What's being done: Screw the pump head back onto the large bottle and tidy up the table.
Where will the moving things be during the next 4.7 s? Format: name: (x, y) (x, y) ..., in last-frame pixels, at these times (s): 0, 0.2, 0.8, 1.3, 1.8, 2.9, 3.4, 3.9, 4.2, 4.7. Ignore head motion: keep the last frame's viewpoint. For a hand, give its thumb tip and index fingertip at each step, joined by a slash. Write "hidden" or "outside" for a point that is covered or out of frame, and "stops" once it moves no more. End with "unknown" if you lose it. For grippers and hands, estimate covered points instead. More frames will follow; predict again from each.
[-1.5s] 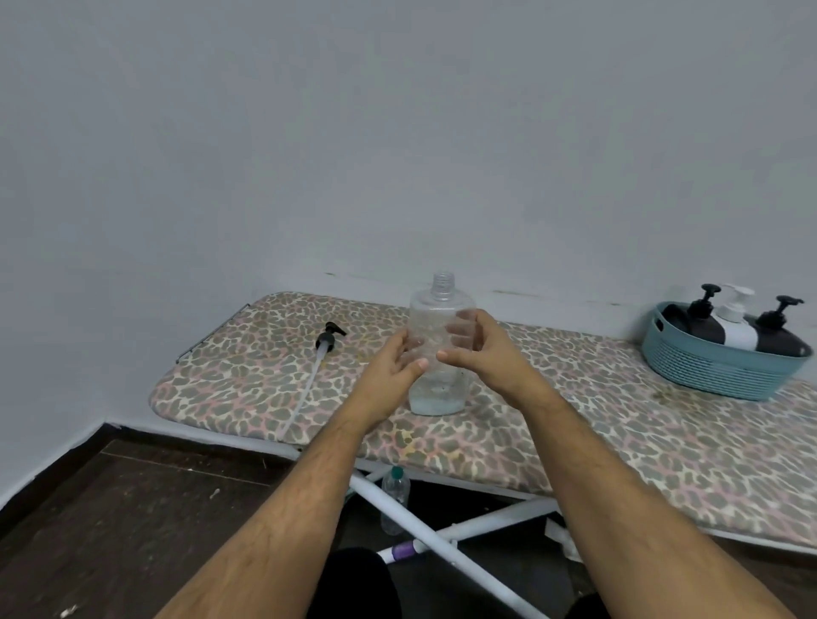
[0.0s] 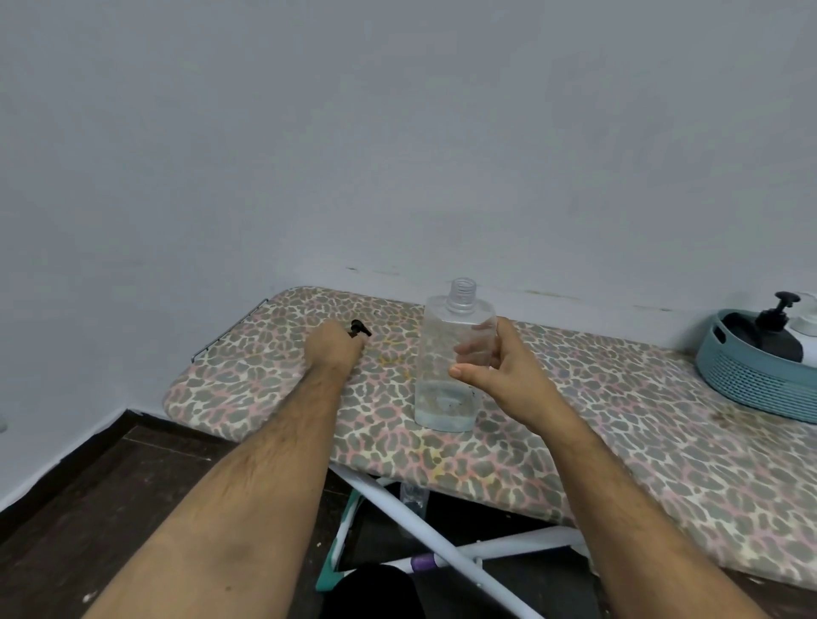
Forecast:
large clear plastic bottle: (453, 360) (455, 360) (510, 376) (547, 387) stops
black pump head with dip tube: (354, 333) (369, 318) (431, 196) (492, 105) (533, 58) (605, 245) (589, 287) (592, 288) stops
left hand: (368, 335)/(353, 351) (381, 312)/(371, 331) (439, 207)/(426, 201) (491, 130)/(488, 113) (525, 93)/(518, 77) (597, 264)/(597, 244) (583, 299)/(590, 282) (612, 295)/(599, 289) (577, 299)/(587, 285) (593, 298)/(584, 274)
right hand: (450, 367)/(469, 329) (451, 367)/(469, 329) (506, 382)/(526, 346) (544, 395)/(568, 345) (541, 392)/(566, 344) (533, 357)/(576, 302) (532, 362)/(567, 317) stops

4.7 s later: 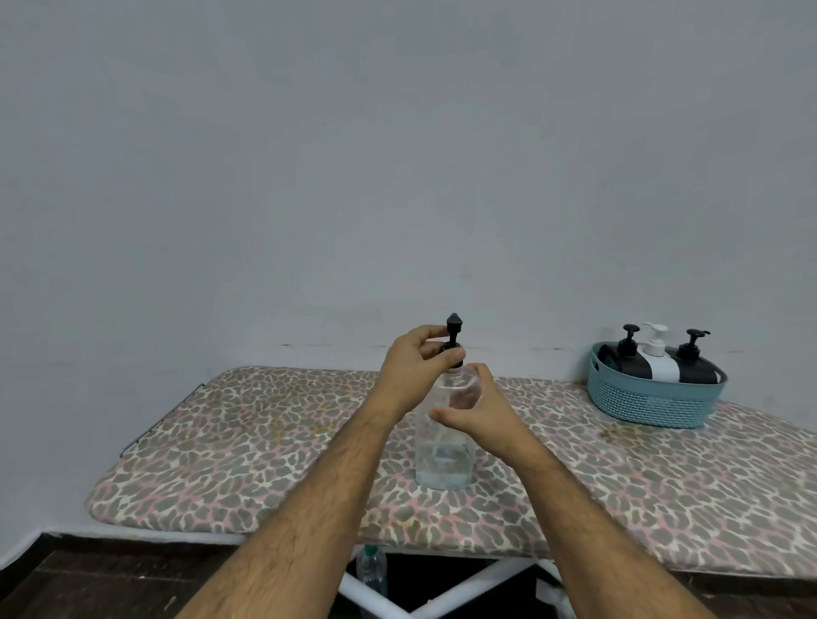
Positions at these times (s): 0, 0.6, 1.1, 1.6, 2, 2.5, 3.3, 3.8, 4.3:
large clear plastic bottle: (447, 425) (446, 425) (446, 427) (446, 427) (447, 423) (446, 425) (486, 380) (527, 353) (530, 353)
black pump head with dip tube: (452, 347) (452, 348) (450, 348) (451, 347) (450, 345) (452, 348) (492, 312) (531, 298) (536, 298)
left hand: (462, 349)/(456, 331) (451, 350)/(447, 326) (469, 358)/(444, 329) (472, 352)/(458, 352) (465, 357)/(461, 357) (451, 366)/(441, 347) (470, 407)/(461, 376) (516, 373)/(505, 348) (514, 376)/(503, 358)
right hand: (429, 411)/(454, 367) (429, 410)/(455, 367) (429, 412)/(451, 369) (426, 412)/(451, 365) (431, 412)/(448, 376) (433, 418)/(451, 377) (491, 416)/(501, 379) (532, 379)/(542, 346) (534, 385)/(534, 365)

